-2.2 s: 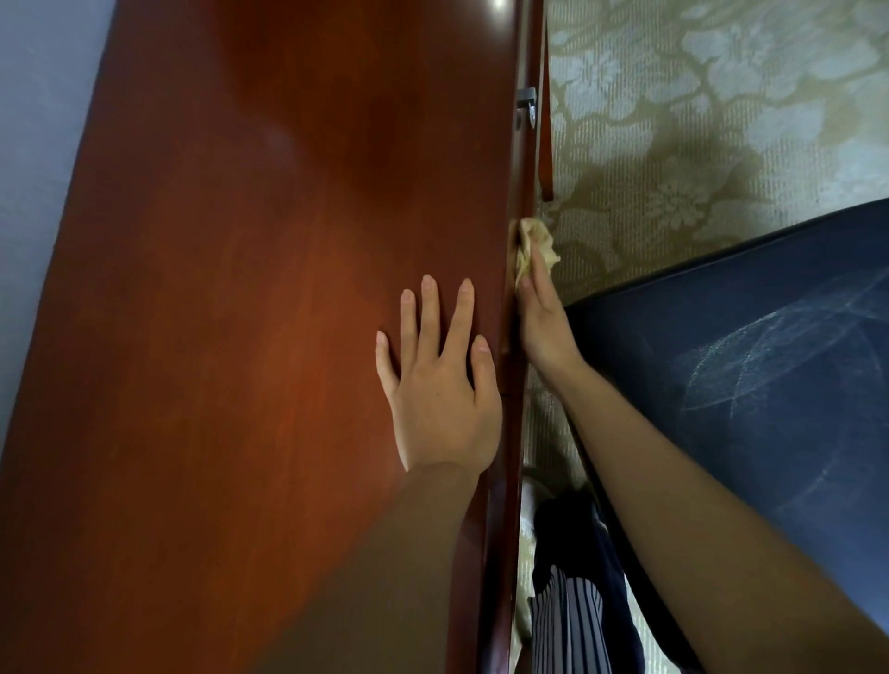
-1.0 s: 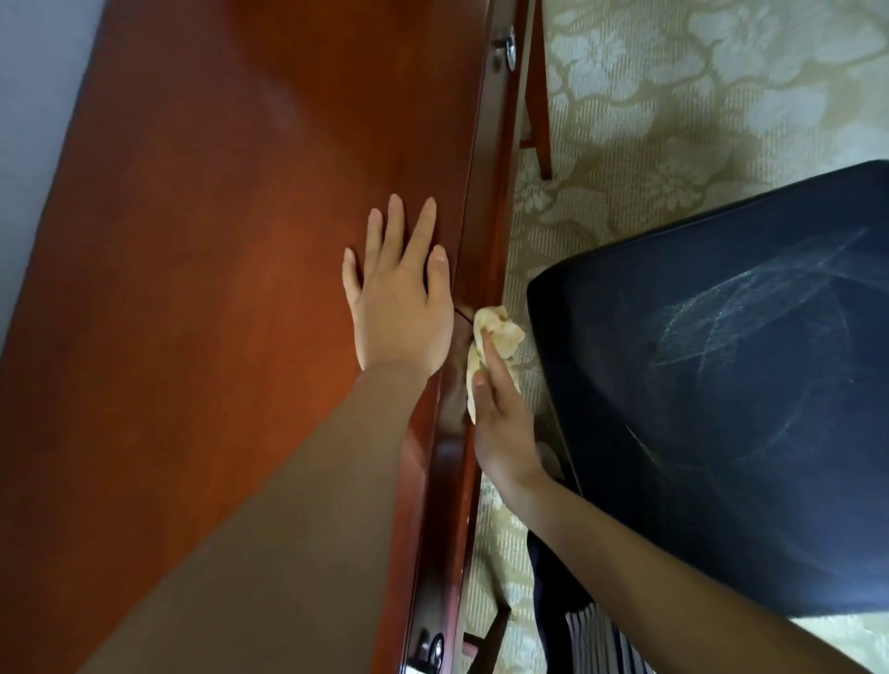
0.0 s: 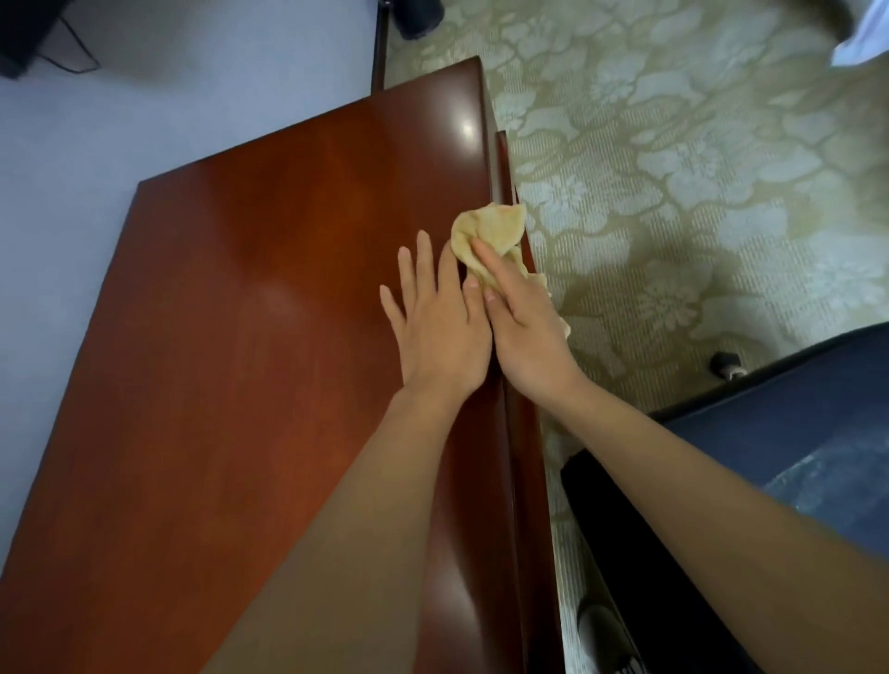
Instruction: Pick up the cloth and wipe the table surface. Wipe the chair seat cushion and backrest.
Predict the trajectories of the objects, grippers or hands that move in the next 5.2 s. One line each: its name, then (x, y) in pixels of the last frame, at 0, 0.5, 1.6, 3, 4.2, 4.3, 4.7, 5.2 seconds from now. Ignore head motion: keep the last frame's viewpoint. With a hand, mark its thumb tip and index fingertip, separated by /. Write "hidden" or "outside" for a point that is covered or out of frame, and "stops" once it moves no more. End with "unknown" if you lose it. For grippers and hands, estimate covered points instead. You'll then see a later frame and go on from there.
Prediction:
yellow cleaning cloth: (493, 240) (490, 140) (516, 172) (547, 439) outside outside outside outside
left hand: (466, 273)/(451, 234) (485, 197)/(466, 156) (495, 198)/(469, 151) (568, 352)/(543, 287) outside outside outside outside
right hand: (484, 286)/(474, 239) (488, 172)/(476, 139) (510, 192)/(506, 169) (531, 468)/(526, 430) outside outside unknown

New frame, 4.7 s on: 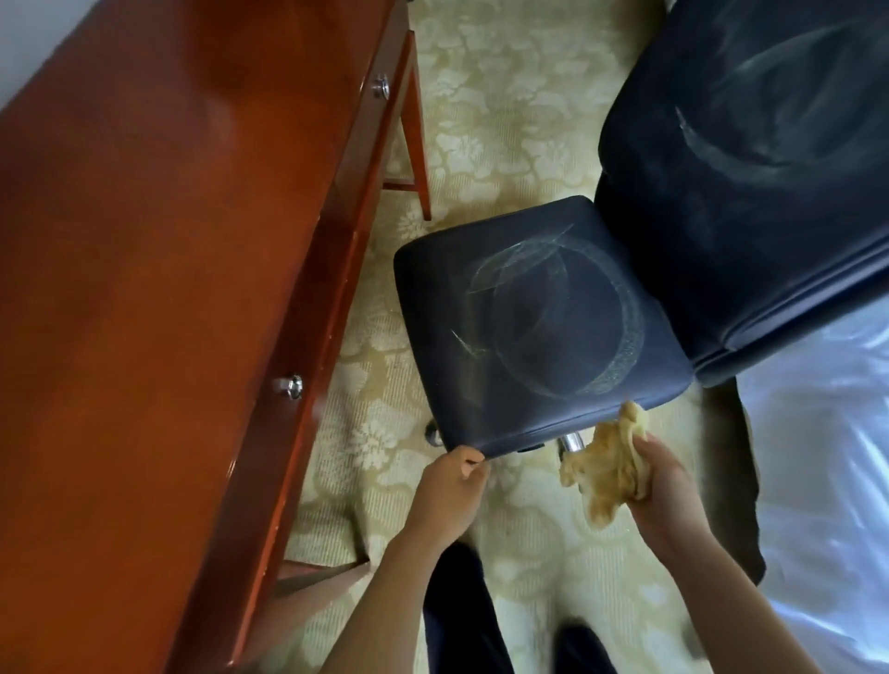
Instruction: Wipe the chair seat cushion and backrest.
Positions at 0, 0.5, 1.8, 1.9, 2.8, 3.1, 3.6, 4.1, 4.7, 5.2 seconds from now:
yellow cleaning cloth: (610, 464) (631, 407) (647, 364) (656, 365) (572, 431) (651, 380) (638, 372) (540, 405) (672, 372) (558, 405)
black leather swivel chair: (542, 320) (536, 313) (528, 295) (532, 294) (531, 298) (526, 308) (526, 308) (530, 303) stops
left hand: (483, 460)/(490, 453) (506, 436)/(481, 407) (559, 488)/(525, 431) (561, 494)/(542, 442) (449, 383)/(419, 361) (442, 363)/(416, 354) (434, 362)/(420, 354) (437, 375)/(422, 364) (468, 419)/(456, 414) (486, 411)/(473, 395)
right hand: (637, 441)/(612, 434) (620, 421)/(625, 404) (641, 379)/(638, 367) (649, 378)/(646, 370) (554, 455)/(546, 440) (643, 395)/(642, 385) (604, 366)/(601, 359) (519, 440)/(515, 431) (658, 376)/(670, 370) (540, 419)/(543, 413)

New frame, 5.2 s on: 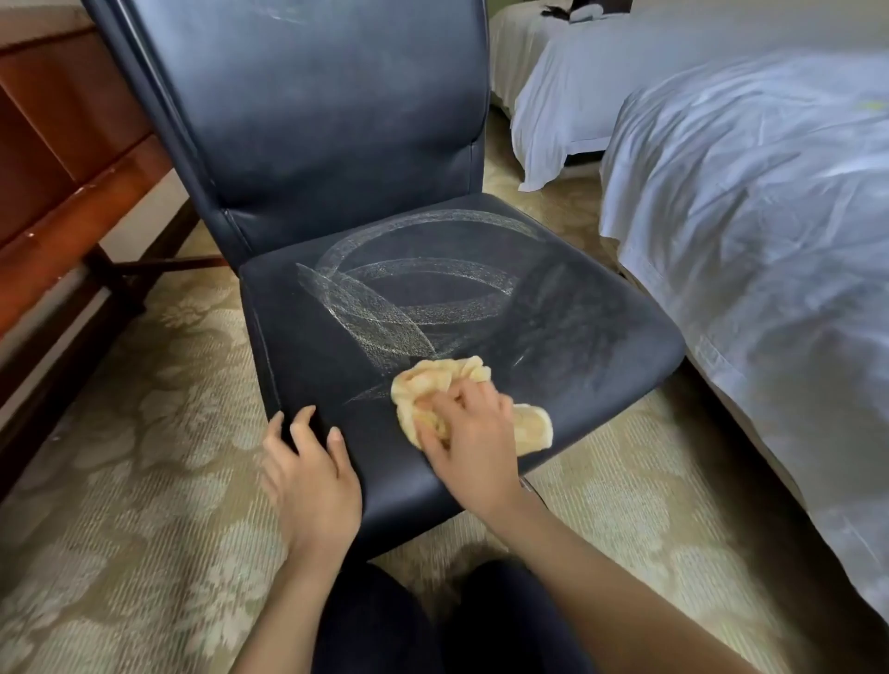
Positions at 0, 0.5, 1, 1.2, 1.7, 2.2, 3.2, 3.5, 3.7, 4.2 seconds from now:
yellow cleaning cloth: (451, 393) (622, 317) (592, 302) (510, 339) (601, 320) (572, 333) (642, 309) (594, 284) (521, 308) (502, 380)
left hand: (330, 435)/(308, 415) (331, 440)/(310, 418) (339, 408)/(318, 389) (347, 400)/(328, 383) (353, 401)/(334, 387) (342, 399)/(324, 386) (318, 396)/(309, 385) stops
right hand: (427, 425)/(431, 415) (613, 334)/(620, 328) (563, 313)/(564, 309) (480, 373)/(475, 362) (597, 342)/(601, 338) (551, 350)/(553, 350) (640, 319)/(646, 321) (590, 294)/(598, 287) (508, 315)/(512, 309) (511, 402)/(506, 397)

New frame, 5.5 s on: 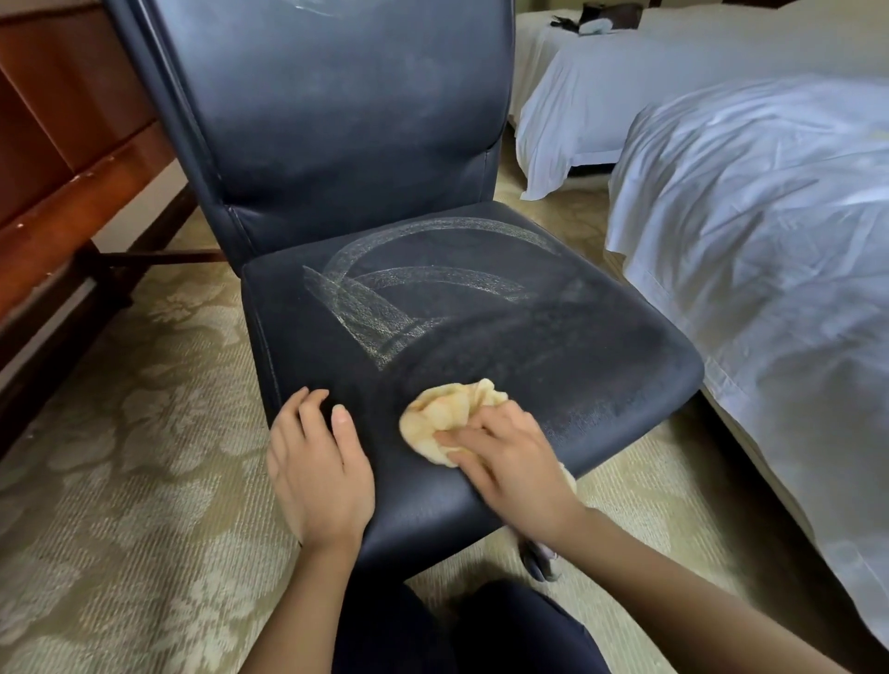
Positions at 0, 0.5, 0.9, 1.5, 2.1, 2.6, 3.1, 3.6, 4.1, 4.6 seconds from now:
yellow cleaning cloth: (450, 416) (598, 364) (540, 347) (500, 432) (470, 104) (505, 91) (577, 190) (645, 259) (532, 257) (603, 290)
left hand: (332, 410)/(323, 396) (353, 413)/(338, 401) (367, 416)/(350, 403) (398, 391)/(375, 408) (401, 152)/(389, 167) (533, 67)/(498, 102) (698, 202)/(651, 237) (709, 281)/(685, 310) (632, 306)/(598, 349) (658, 329)/(594, 353)
right hand: (454, 453)/(442, 443) (594, 379)/(590, 369) (527, 358)/(528, 356) (520, 408)/(500, 423) (480, 103)/(466, 117) (513, 85)/(499, 100) (590, 189)/(579, 200) (659, 259)/(650, 266) (539, 242)/(530, 254) (626, 301)/(620, 318)

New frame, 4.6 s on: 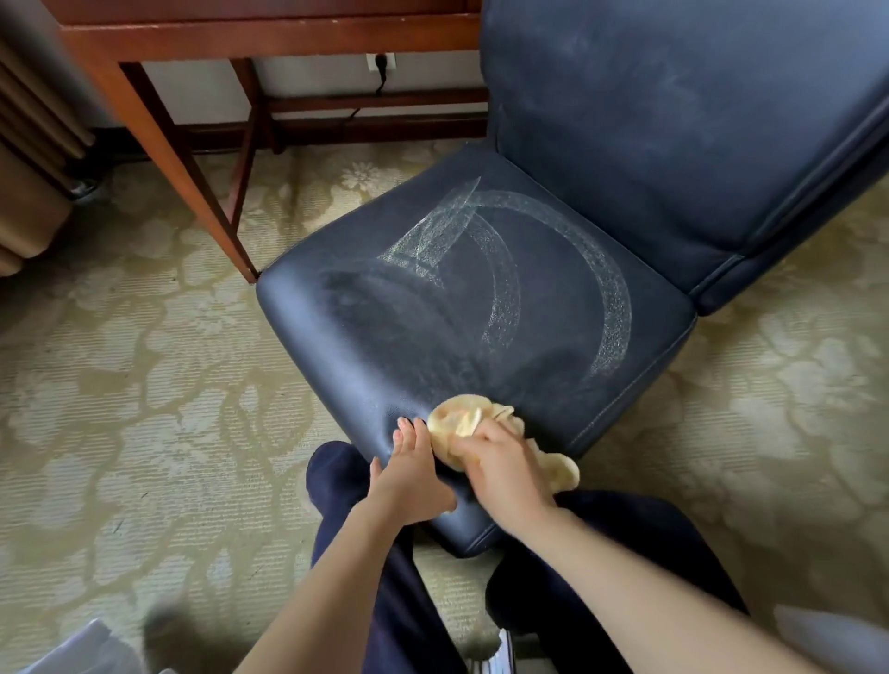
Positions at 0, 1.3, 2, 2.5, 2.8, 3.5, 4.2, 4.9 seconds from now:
yellow cleaning cloth: (479, 428) (458, 409) (637, 338) (512, 440) (563, 382) (554, 404) (620, 349) (439, 385)
left hand: (444, 498)/(414, 415) (462, 474)/(410, 407) (464, 478)/(412, 405) (464, 475)/(405, 404) (474, 487)/(403, 404) (475, 487)/(401, 407) (488, 486)/(406, 408) (517, 482)/(461, 429)
right hand: (460, 448)/(444, 442) (464, 456)/(449, 441) (634, 355)/(627, 343) (519, 475)/(509, 461) (563, 408)/(558, 394) (540, 437)/(535, 424) (617, 351)/(612, 337) (432, 415)/(418, 404)

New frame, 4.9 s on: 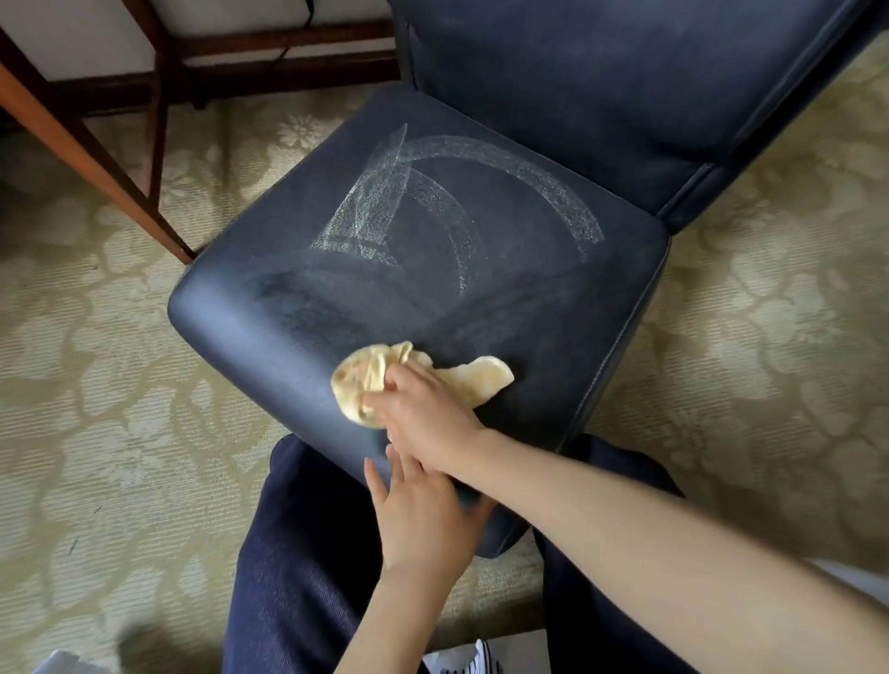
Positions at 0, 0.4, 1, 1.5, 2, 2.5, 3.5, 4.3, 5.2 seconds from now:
yellow cleaning cloth: (396, 375) (475, 358) (565, 260) (493, 348) (607, 264) (483, 334) (671, 319) (543, 405) (704, 367)
black leather swivel chair: (424, 292) (426, 297) (435, 299) (434, 298) (447, 297) (459, 290) (468, 293) (464, 295) (459, 292)
left hand: (491, 478)/(426, 423) (352, 423)/(323, 384) (376, 385)/(287, 326) (378, 397)/(298, 333) (408, 432)/(334, 366) (444, 476)/(394, 408) (401, 443)/(304, 398) (390, 459)/(306, 399) (404, 464)/(318, 407)
right hand: (390, 411)/(374, 399) (480, 385)/(467, 373) (552, 274)/(544, 259) (509, 384)/(465, 350) (614, 308)/(596, 263) (472, 364)/(454, 312) (666, 369)/(655, 321) (571, 456)/(532, 424) (667, 324)/(662, 332)

